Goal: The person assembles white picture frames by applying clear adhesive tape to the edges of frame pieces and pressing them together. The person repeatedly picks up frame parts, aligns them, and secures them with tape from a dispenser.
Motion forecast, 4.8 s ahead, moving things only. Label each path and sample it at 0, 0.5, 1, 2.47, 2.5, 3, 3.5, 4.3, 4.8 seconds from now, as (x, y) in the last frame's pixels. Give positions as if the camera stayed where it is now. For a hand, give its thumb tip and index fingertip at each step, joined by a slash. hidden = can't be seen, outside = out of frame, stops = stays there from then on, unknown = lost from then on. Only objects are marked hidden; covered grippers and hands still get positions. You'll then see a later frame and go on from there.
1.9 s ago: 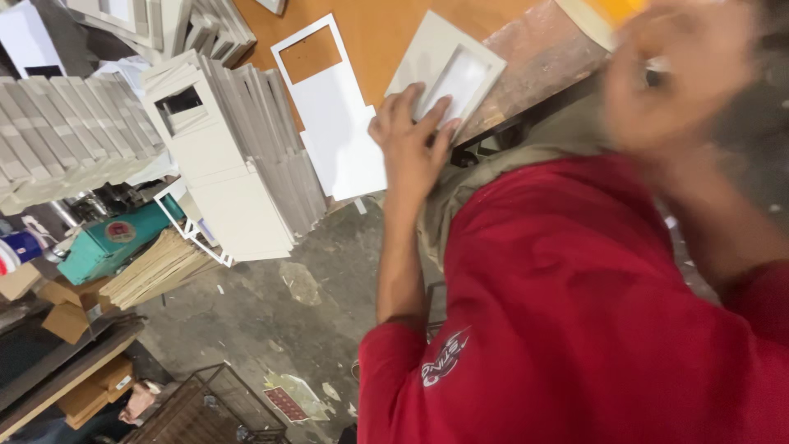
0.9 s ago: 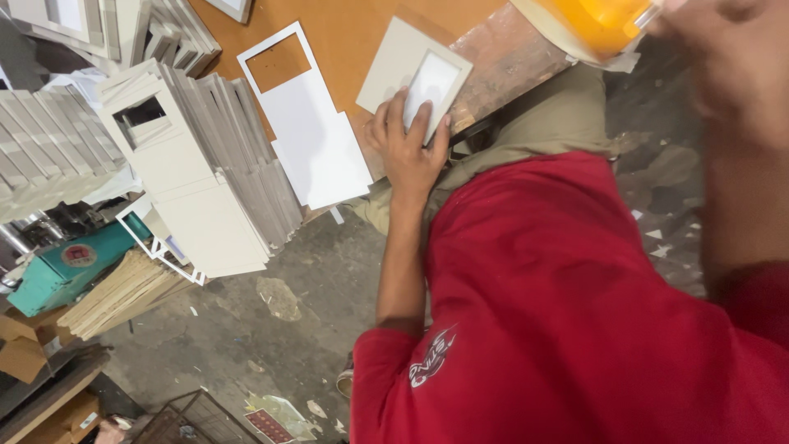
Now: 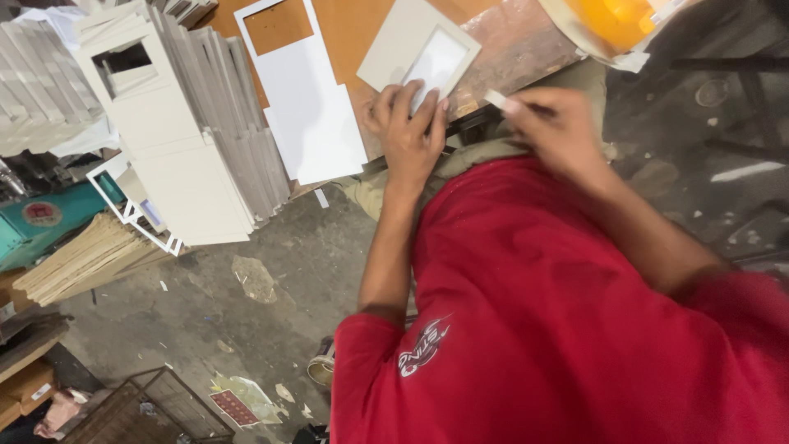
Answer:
folded grey cardboard frame with window: (419, 52) (415, 50) (411, 54) (416, 49) (416, 48) (413, 43) (398, 55) (394, 106) (386, 49)
short strip of tape: (496, 99) (445, 87) (448, 84) (453, 87) (454, 90) (449, 85) (440, 91) hidden hidden
left hand: (443, 105)/(436, 93) (441, 104)/(434, 92) (438, 100)/(436, 86) (442, 99)/(386, 20) (441, 99)/(386, 20) (438, 96)/(385, 20) (429, 102)/(359, 33) (418, 192)/(342, 94) (421, 96)/(348, 36)
right hand: (514, 108)/(510, 110) (457, 81)/(459, 97) (454, 82)/(458, 101) (456, 87)/(456, 99) (455, 87)/(456, 98) (450, 84)/(448, 90) (441, 90)/(436, 94) (433, 154)/(445, 145) (577, 51)/(576, 45)

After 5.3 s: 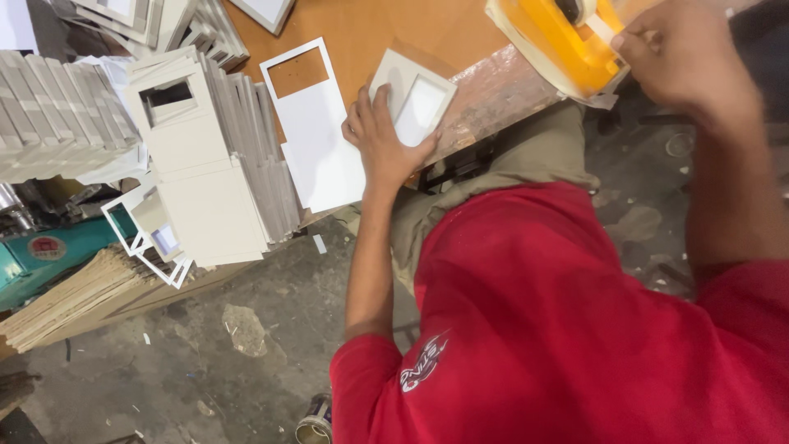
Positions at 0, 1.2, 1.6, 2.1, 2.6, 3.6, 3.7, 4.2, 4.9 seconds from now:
folded grey cardboard frame with window: (411, 96) (412, 96) (411, 92) (413, 96) (404, 102) (392, 97) (393, 97) (392, 98) (398, 90)
short strip of tape: hidden hidden hidden (699, 45) (699, 67) (451, 58) (450, 60) (448, 64) (458, 58)
left hand: (435, 135)/(386, 87) (430, 136)/(388, 85) (431, 138)/(388, 86) (432, 137)/(389, 88) (402, 145)/(396, 94) (432, 118)/(423, 116) (432, 118)/(424, 117) (430, 118)/(424, 117) (435, 122)/(366, 72)
right hand: (620, 41)/(632, 43) (635, 47)/(644, 39) (646, 41)/(665, 18) (656, 75)/(701, 48) (640, 101)/(663, 83) (442, 98)/(458, 59) (442, 99)/(458, 60) (440, 100)/(456, 64) (447, 98)/(464, 57)

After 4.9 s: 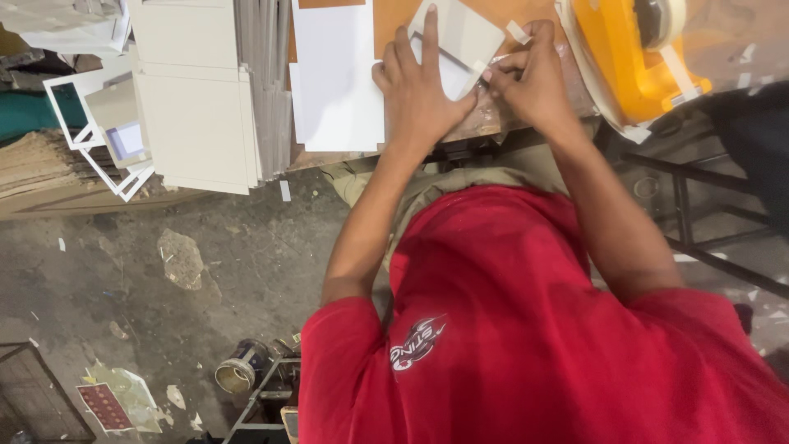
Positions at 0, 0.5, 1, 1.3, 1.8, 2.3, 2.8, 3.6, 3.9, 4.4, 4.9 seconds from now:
folded grey cardboard frame with window: (454, 44) (450, 50) (439, 65) (470, 89) (484, 128) (477, 52) (458, 89) (485, 139) (453, 104) (464, 83) (442, 98)
short strip of tape: (518, 32) (522, 42) (548, 49) (557, 63) (575, 13) (570, 76) (517, 134) (512, 144) (510, 148) (506, 118) (480, 145)
left hand: (476, 93)/(429, 9) (471, 103)/(411, 24) (476, 120)/(395, 63) (493, 168)/(398, 83) (441, 177)/(473, 130) (440, 81)/(412, 27) (425, 113)/(382, 39) (453, 191)/(406, 146) (415, 122)/(375, 70) (472, 145)/(374, 78) (484, 153)/(390, 92)
right hand: (491, 72)/(523, 33) (489, 78)/(522, 45) (499, 96)/(542, 50) (514, 119)/(552, 66) (533, 99)/(589, 14) (553, 109)/(569, 78) (530, 133)/(521, 130) (512, 150)/(516, 111) (528, 155)/(520, 103) (515, 123)/(521, 116) (491, 149)/(495, 142)

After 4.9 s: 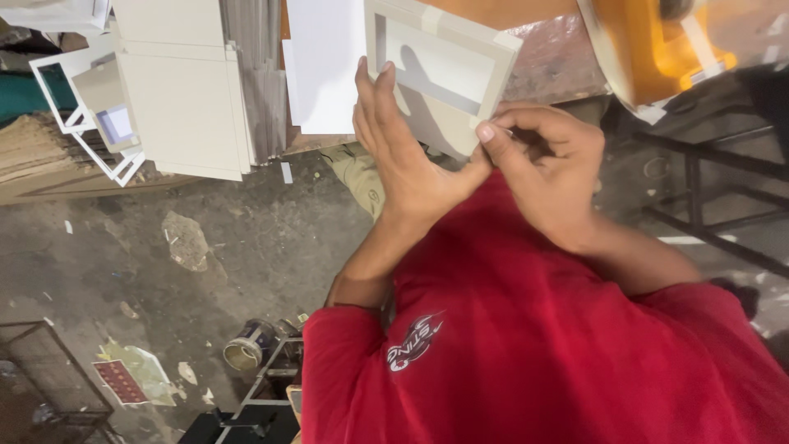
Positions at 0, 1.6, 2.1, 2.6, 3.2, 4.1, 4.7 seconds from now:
folded grey cardboard frame with window: (439, 76) (425, 56) hidden hidden hidden hidden hidden
flat white cardboard frame blank: (182, 62) (182, 62) (182, 62) (182, 62) (189, 78) (158, 83) (405, 69)
left hand: (484, 135)/(383, 69) (453, 136)/(329, 55) unknown
right hand: (490, 130)/(494, 123) (495, 115)/(517, 123) (512, 145)/(523, 142) (485, 152)/(493, 141) (438, 169)/(441, 155) (461, 151)/(462, 140) (457, 108)/(445, 88)

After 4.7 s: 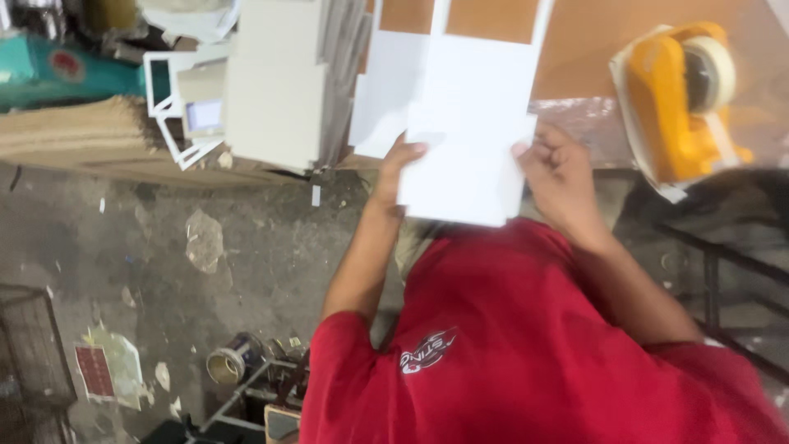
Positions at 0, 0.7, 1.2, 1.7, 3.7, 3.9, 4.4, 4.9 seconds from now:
flat white cardboard frame blank: (472, 111) (480, 70) (485, 77) (471, 65) (471, 65) (481, 104) (495, 96) (489, 109)
left hand: (429, 143)/(443, 114) (459, 107)/(458, 111) (525, 117)/(513, 118) (660, 101)/(673, 76) (570, 72)/(565, 67) (543, 83)/(546, 84) (549, 130)/(550, 122) (543, 158)/(538, 149)
right hand: (515, 150)/(506, 132) (553, 113)/(563, 95) (753, 139)/(763, 135) (758, 139)/(762, 145) (695, 198)/(762, 189) (594, 158)/(623, 133) (630, 150)/(613, 148) (592, 167)/(591, 161)

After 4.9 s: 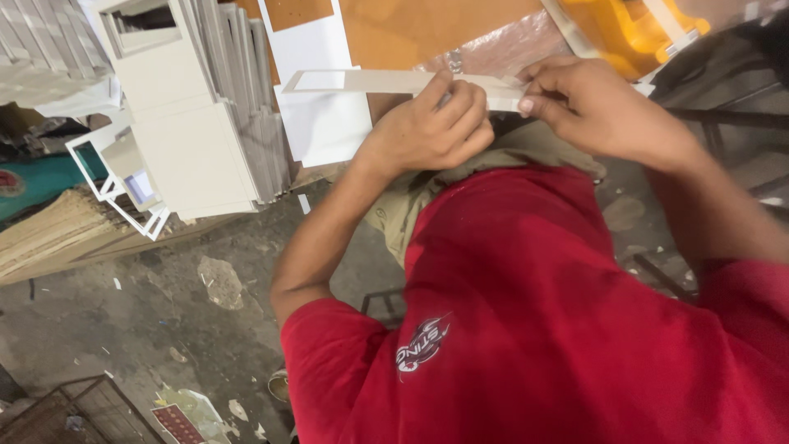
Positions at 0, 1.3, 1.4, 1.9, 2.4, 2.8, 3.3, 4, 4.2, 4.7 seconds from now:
flat white cardboard frame blank: (407, 84) (392, 113) (380, 118) (435, 108) (431, 116) (431, 115) (440, 121) (455, 118) (476, 119) (448, 106)
left hand: (473, 120)/(462, 114) (470, 132)/(456, 121) (455, 112)/(449, 104) (420, 47)/(414, 40) (433, 36)/(433, 27) (435, 32)/(435, 18) (434, 34)/(439, 31) (467, 53)/(475, 43) (469, 81)/(470, 73) (483, 126)/(468, 122)
right hand: (528, 110)/(527, 102) (521, 115)/(556, 119) (526, 96)/(555, 97) (471, 46)/(477, 34) (468, 48)/(468, 42) (465, 47)/(463, 42) (461, 44)/(456, 37) (544, 54)/(544, 51) (553, 74)/(566, 26) (545, 125)/(541, 68)

